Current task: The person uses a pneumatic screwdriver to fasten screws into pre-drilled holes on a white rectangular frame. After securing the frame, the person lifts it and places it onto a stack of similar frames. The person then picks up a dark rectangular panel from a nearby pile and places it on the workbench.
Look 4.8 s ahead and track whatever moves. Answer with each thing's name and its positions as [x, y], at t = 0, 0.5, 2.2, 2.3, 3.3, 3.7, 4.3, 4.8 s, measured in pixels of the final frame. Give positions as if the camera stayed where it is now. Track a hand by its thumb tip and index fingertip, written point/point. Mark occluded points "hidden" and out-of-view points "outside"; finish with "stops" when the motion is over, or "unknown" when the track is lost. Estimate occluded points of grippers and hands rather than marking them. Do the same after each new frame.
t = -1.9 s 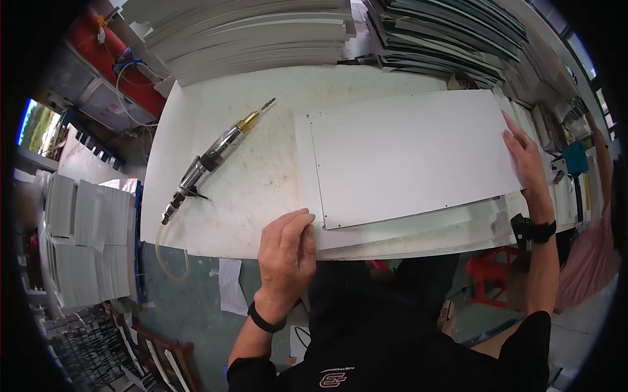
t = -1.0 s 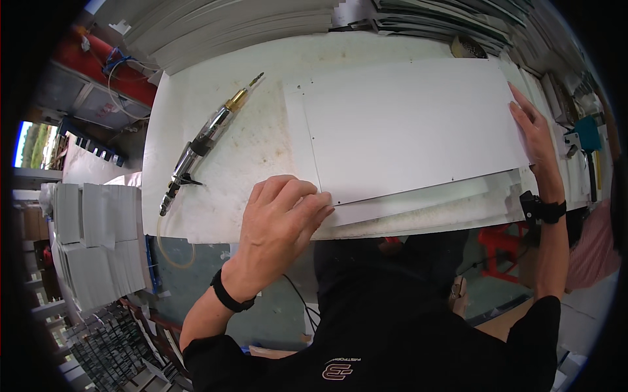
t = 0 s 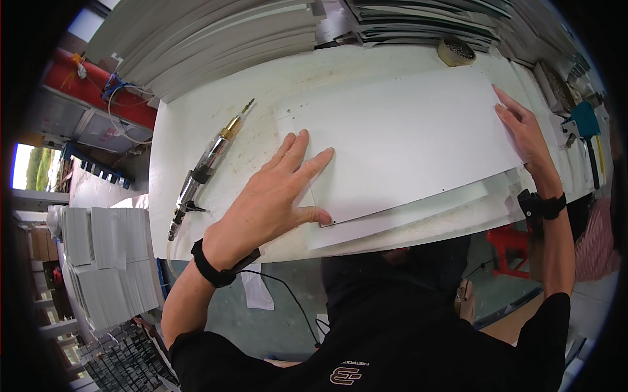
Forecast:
white rectangular panel with drilled holes: [408, 139] [393, 141] [400, 142] [400, 142] [398, 135] [410, 131] [411, 133] [403, 135]
left hand: [326, 225]/[327, 152] [318, 231]/[317, 157] [467, 121]/[471, 90] [467, 120]/[471, 89] [375, 213]/[368, 151] [368, 216]/[365, 160] [332, 237]/[332, 201] [338, 240]/[334, 205]
right hand: [498, 104]/[492, 87] [476, 119]/[473, 98] [484, 147]/[485, 116] [487, 147]/[488, 117] [492, 177]/[485, 115] [444, 190]/[418, 116] [393, 196]/[361, 124] [359, 178]/[322, 102]

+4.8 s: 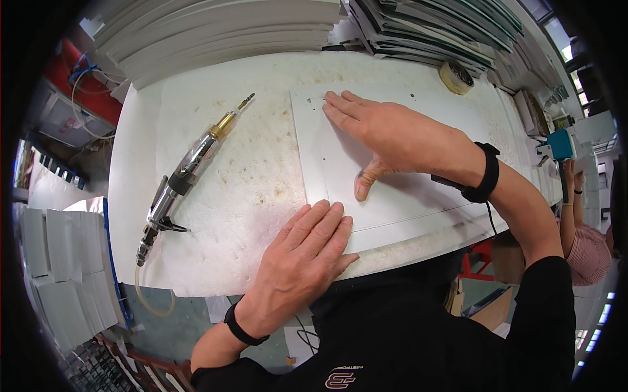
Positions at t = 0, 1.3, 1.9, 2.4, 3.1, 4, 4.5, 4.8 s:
silver pneumatic screwdriver: [182, 181] [184, 179] [240, 43] [560, 104] [532, 102] [527, 96] [524, 90] [529, 98]
handful of small screws: hidden hidden hidden hidden hidden [453, 71] [444, 122] [435, 135]
left hand: [345, 258]/[347, 222] [354, 253]/[352, 220] [337, 249]/[342, 220] [469, 144]/[465, 134] [450, 78]/[451, 72] [449, 69]/[444, 63] [439, 123]/[434, 115] [426, 137]/[424, 131]
right hand: [366, 193]/[333, 107] [210, 177]/[172, 171] [228, 69]/[246, 31] [549, 82]/[544, 82] [524, 91]/[521, 87] [524, 88]/[523, 84] [521, 82]/[515, 78] [522, 82]/[518, 82]

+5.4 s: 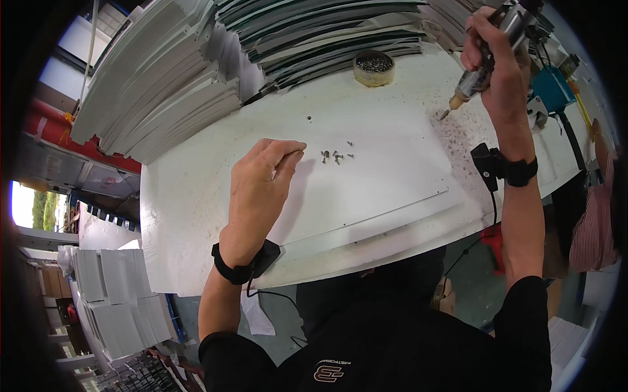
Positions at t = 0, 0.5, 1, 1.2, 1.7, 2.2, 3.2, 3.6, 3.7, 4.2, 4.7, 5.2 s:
silver pneumatic screwdriver: [494, 54] [300, 172] [222, 213] [223, 212] [216, 223] [174, 240] [166, 259] [178, 248] [185, 242] [169, 246] [371, 69] [375, 42]
small metal screw: [303, 148] [294, 248] [308, 245] [305, 243] [304, 244] [283, 228] [240, 257] [247, 253] [251, 251] stops
small metal screw: hidden hidden hidden hidden hidden hidden hidden hidden hidden hidden [337, 150] [314, 172]
left hand: [296, 156]/[299, 149] [266, 260]/[261, 250] [265, 261]/[260, 251] [263, 261]/[257, 251] [262, 265]/[256, 254] [254, 252]/[244, 240] [265, 263]/[253, 244] [266, 264]/[254, 247] [267, 264]/[255, 246] [259, 265]/[250, 248] [321, 157]/[318, 149] [291, 167]/[288, 161]
right hand: [484, 23]/[475, 19] [310, 63]/[243, 87] [179, 143]/[169, 160] [180, 145]/[172, 163] [168, 161]/[161, 179] [141, 212]/[146, 211] [139, 247]/[141, 241] [149, 245]/[157, 234] [158, 240]/[163, 230] [122, 233]/[133, 218] outside/[337, 17] outside

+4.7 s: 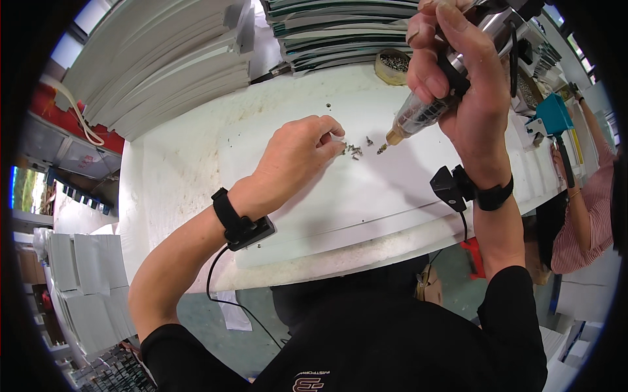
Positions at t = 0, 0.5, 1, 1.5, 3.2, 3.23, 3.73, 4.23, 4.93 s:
silver pneumatic screwdriver: [456, 73] [462, 52] [392, 42] [246, 44] [201, 78] [201, 77] [196, 80] [302, 29] [519, 124]
small metal screw: [342, 143] [321, 165] [310, 165] [273, 142] [237, 135] [237, 134] [238, 136] [243, 134] [243, 134]
left hand: [338, 148]/[335, 139] [313, 154]/[309, 148] [281, 162]/[281, 155] [248, 148]/[243, 136] [239, 168]/[240, 144] [239, 168]/[241, 145] [234, 173]/[237, 148] [253, 171]/[257, 147] [327, 156]/[334, 148]
right hand: [460, 4]/[432, 16] outside outside outside [156, 62]/[169, 75] [157, 64]/[169, 78] [153, 78]/[175, 95] outside [535, 80]/[512, 90]

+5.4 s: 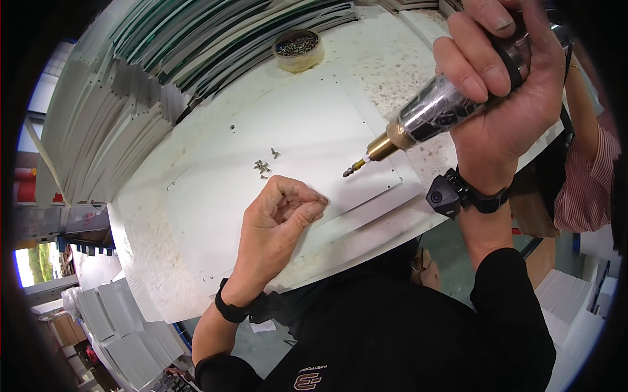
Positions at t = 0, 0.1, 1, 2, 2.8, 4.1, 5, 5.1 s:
white rectangular panel with drilled holes: [263, 182] [263, 182] [263, 182] [263, 182] [263, 182] [222, 225] stops
larger white rectangular frame: [265, 185] [265, 185] [265, 185] [265, 185] [265, 185] [225, 227] stops
silver pneumatic screwdriver: [493, 73] [478, 87] [455, 112] [475, 178] [474, 149] [278, 243] [292, 225] [272, 227]
small metal screw: [325, 202] [333, 199] [331, 196] [378, 172] [392, 190] [309, 235] [312, 231] [312, 231]
left hand: [318, 205]/[312, 199] [323, 204]/[317, 194] [321, 203]/[311, 188] [372, 186]/[373, 171] [342, 167]/[339, 134] [273, 175]/[249, 133] [286, 200]/[271, 154] [281, 204]/[267, 158]
right hand: [546, 18]/outside [528, 20]/[498, 6] [525, 27]/[474, 18] [427, 54]/[428, 90] [410, 128]/[406, 130] [219, 237]/[263, 192] [246, 264]/[245, 234] [236, 265]/[237, 232]

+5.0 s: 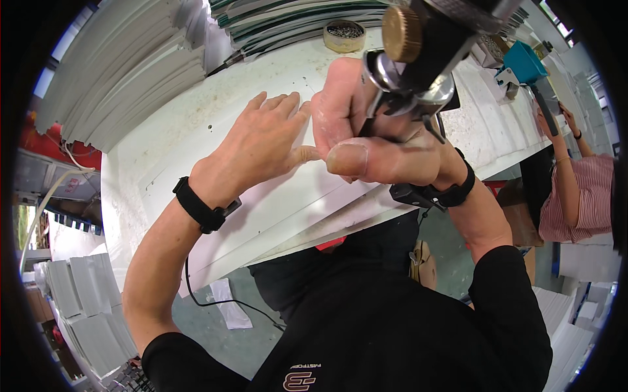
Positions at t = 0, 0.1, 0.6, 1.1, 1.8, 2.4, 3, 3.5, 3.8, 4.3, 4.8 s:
silver pneumatic screwdriver: [397, 103] [387, 96] [449, 90] [426, 69] [426, 74] [408, 33] [403, 14] [395, 16] [395, 20] [396, 24] outside
small metal screw: hidden hidden [190, 196] [190, 196] [184, 193] [223, 173] [284, 107] [285, 100] [286, 104] [285, 101] [297, 54]
left hand: [318, 154]/[308, 113] [313, 158]/[304, 116] [230, 263]/[189, 229] [217, 201]/[212, 173] [214, 202]/[218, 186] [249, 187]/[252, 177] [297, 142]/[295, 140] [299, 146]/[292, 133] [300, 146]/[295, 135] [299, 144]/[293, 133] [295, 89]/[297, 76]
right hand: [333, 145]/[335, 121] [333, 134]/[332, 113] [478, 49]/[453, 46] [447, 22]/[421, 26] [439, 34]/[417, 37] outside outside outside outside outside outside

